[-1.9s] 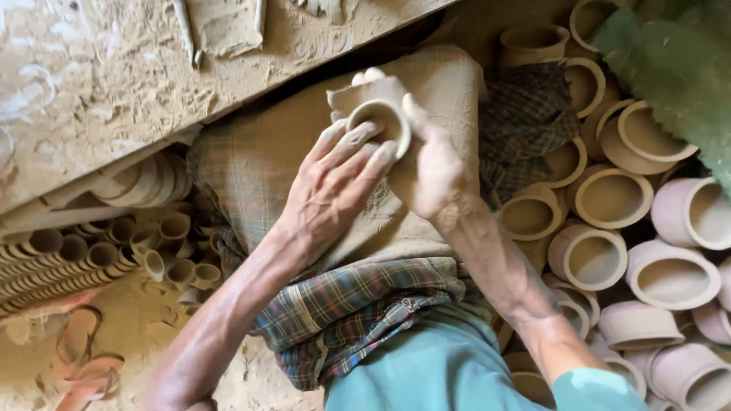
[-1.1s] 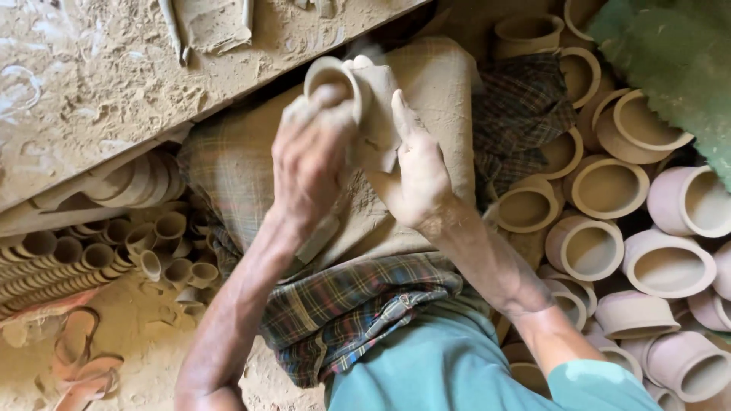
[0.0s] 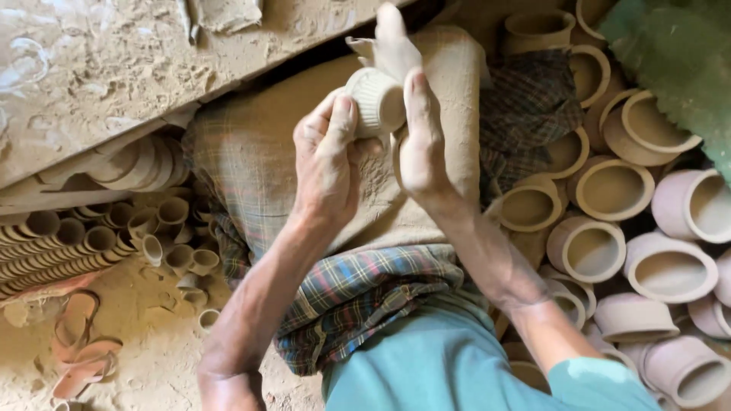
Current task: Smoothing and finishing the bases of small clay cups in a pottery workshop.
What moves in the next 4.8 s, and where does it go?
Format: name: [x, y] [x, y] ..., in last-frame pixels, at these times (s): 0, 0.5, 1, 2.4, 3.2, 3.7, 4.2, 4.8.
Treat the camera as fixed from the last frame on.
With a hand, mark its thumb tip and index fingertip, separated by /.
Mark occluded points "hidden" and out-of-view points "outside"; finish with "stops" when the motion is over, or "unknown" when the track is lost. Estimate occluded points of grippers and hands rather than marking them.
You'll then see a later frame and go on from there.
small ribbed clay cup: [375, 102] [364, 79] [367, 104] [356, 115] [367, 125] [387, 147] [395, 153] [402, 147]
worn sandpaper piece: [388, 59] [395, 70] [397, 89] [429, 98] [465, 119] [412, 151] [417, 169] [433, 165]
left hand: [353, 99]/[379, 93] [357, 95]/[360, 103] [371, 139]/[366, 90] [326, 107]/[336, 113] [374, 159]/[362, 95] [385, 129]/[398, 126] [385, 122]/[395, 106] [382, 107]/[394, 106]
right hand: [426, 79]/[385, 56] [432, 75]/[414, 32] [428, 84]/[384, 79] [477, 75]/[428, 69] [465, 129]/[435, 103] [388, 197]/[385, 186] [424, 154]/[394, 154] [433, 138]/[395, 158]

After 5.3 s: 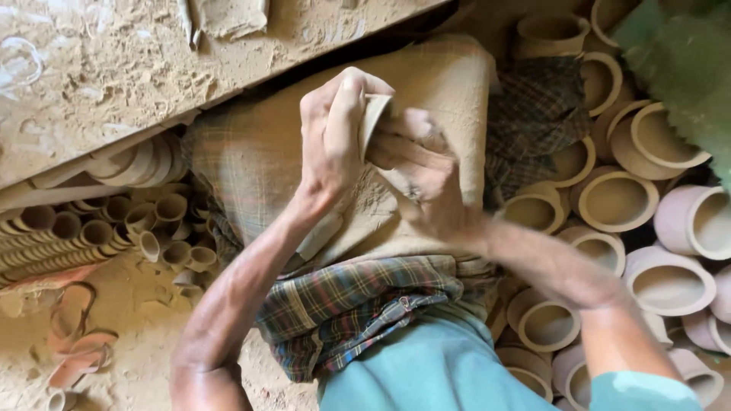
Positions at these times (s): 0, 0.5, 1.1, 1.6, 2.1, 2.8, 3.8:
small ribbed clay cup: [373, 126] [382, 100] [364, 133] [361, 131] [371, 141] hidden [361, 116]
worn sandpaper piece: [402, 177] [404, 150] [399, 150] [410, 133] [414, 148] [412, 92] [416, 117]
left hand: [351, 77]/[383, 100] [364, 62]/[387, 78] [371, 127]/[384, 102] [375, 122]/[387, 94] [389, 131]/[399, 101] [380, 10]/[347, 6] [345, 44]/[380, 77]
right hand: [406, 161]/[374, 163] [372, 143]/[377, 137] [396, 148]/[376, 133] [385, 123]/[359, 130] [421, 97]/[381, 107] [423, 62]/[395, 80] [372, 135]/[357, 117]

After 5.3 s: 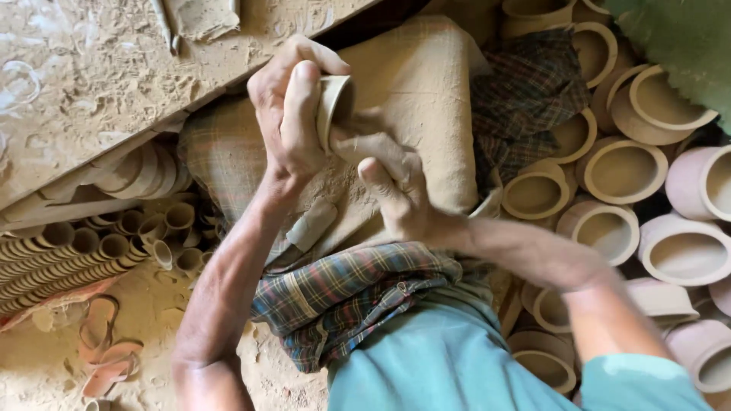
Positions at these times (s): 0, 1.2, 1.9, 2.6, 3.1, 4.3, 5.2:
small ribbed clay cup: [331, 112] hidden [297, 124] [329, 114] [336, 120] [342, 124] hidden
worn sandpaper piece: [383, 154] [373, 132] [370, 138] [373, 125] [372, 156] [380, 142] [416, 144]
left hand: [306, 81]/[330, 84] [329, 68]/[300, 64] [252, 72]/[308, 93] [308, 66]/[336, 87] [321, 83]/[346, 90] [314, 84]/[331, 75] unknown
right hand: [365, 165]/[337, 147] [388, 100]/[351, 101] [353, 140]/[346, 122] [335, 141]/[328, 135] [342, 165]/[326, 151] [343, 137]/[327, 134] [426, 122]/[400, 121]

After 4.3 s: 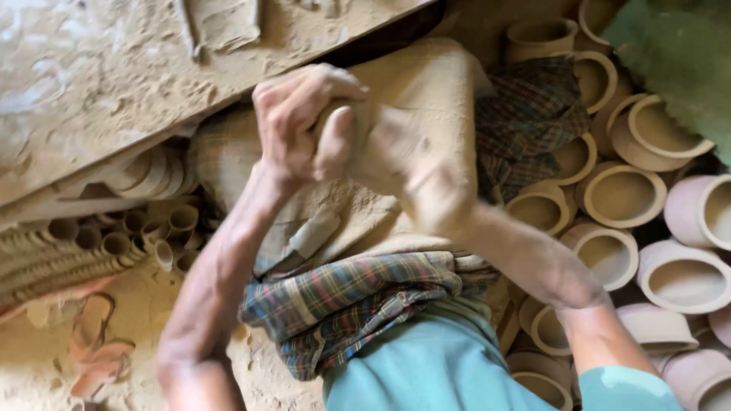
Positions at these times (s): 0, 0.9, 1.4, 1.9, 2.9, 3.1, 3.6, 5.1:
worn sandpaper piece: [388, 151] [423, 154] [449, 163] [431, 174] [445, 169] [446, 165] [430, 154] [419, 171]
small ribbed clay cup: hidden hidden hidden hidden [302, 70] [321, 118] [389, 167] [401, 180]
right hand: [352, 143]/[337, 140] [433, 133]/[408, 131] [459, 144]/[438, 140] [442, 156]/[415, 155] [463, 149]/[430, 137] [470, 142]/[433, 121] [451, 140]/[413, 110] [425, 148]/[385, 105]

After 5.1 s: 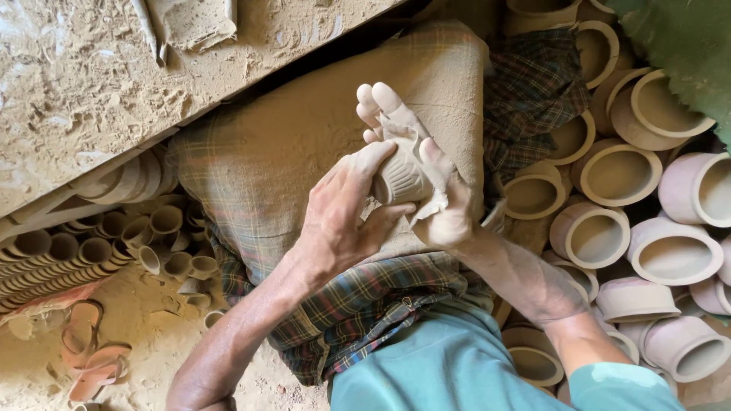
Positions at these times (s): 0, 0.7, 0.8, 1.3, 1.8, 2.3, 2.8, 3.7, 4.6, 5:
worn sandpaper piece: [420, 166] [430, 153] [430, 158] [432, 169] [433, 157] [440, 179] [434, 159] [441, 150] [428, 166] [442, 157]
small ribbed clay cup: [400, 174] [385, 159] [393, 161] [409, 175] [405, 160] [416, 170] [414, 156] [408, 155] [403, 176] [397, 172]
left hand: [407, 209]/[388, 142] [394, 195]/[376, 130] [404, 194]/[387, 130] [420, 206]/[392, 142] [402, 214]/[407, 144] [413, 199]/[392, 132] [425, 199]/[416, 128] [414, 172]/[395, 123] [404, 209]/[400, 151] [398, 197]/[386, 141]
right hand: [427, 142]/[379, 90] [442, 112]/[378, 90] [444, 115]/[378, 89] [439, 160]/[404, 108] [435, 119]/[387, 94] [449, 155]/[410, 106] [448, 147]/[417, 88] [451, 111]/[410, 88] [420, 105]/[385, 119] [436, 90]/[428, 134]

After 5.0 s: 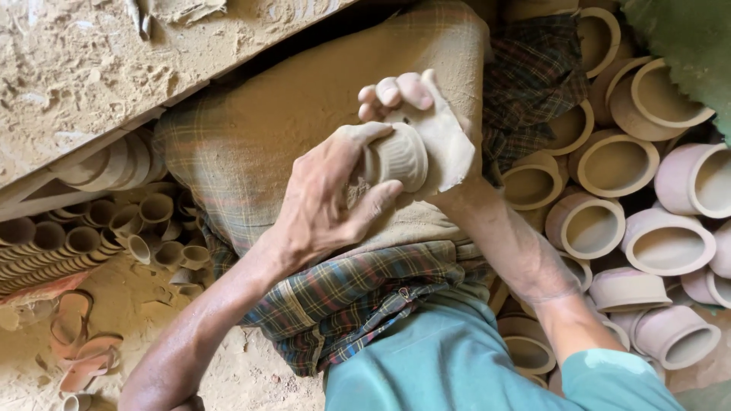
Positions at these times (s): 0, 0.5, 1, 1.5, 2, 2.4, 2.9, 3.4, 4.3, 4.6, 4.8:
worn sandpaper piece: [443, 143] [432, 163] [420, 145] [408, 175] [435, 134] [427, 134] [436, 130] [439, 94] [440, 118] [450, 105] [453, 109]
small ribbed clay cup: [396, 158] [410, 163] [395, 150] [402, 143] [411, 135] [422, 122] [420, 127] [401, 108] [382, 113] [415, 108] [419, 118]
left hand: [397, 183]/[385, 125] [414, 154]/[415, 122] [417, 189]/[407, 138] [411, 138]/[411, 128] [432, 141]/[416, 113] [406, 95]/[406, 104] [428, 133]/[424, 104] [410, 107]/[396, 75] [350, 73]/[389, 99] [427, 128]/[410, 68] [425, 147]/[407, 80]
right hand: [438, 72]/[429, 118] [432, 123]/[401, 154] [401, 149]/[391, 141] [407, 114]/[389, 104] [443, 51]/[415, 96] [442, 63]/[413, 95] [461, 46]/[422, 89] [416, 22]/[401, 54] [449, 35]/[430, 65] [450, 26]/[426, 42] [452, 26]/[426, 31]

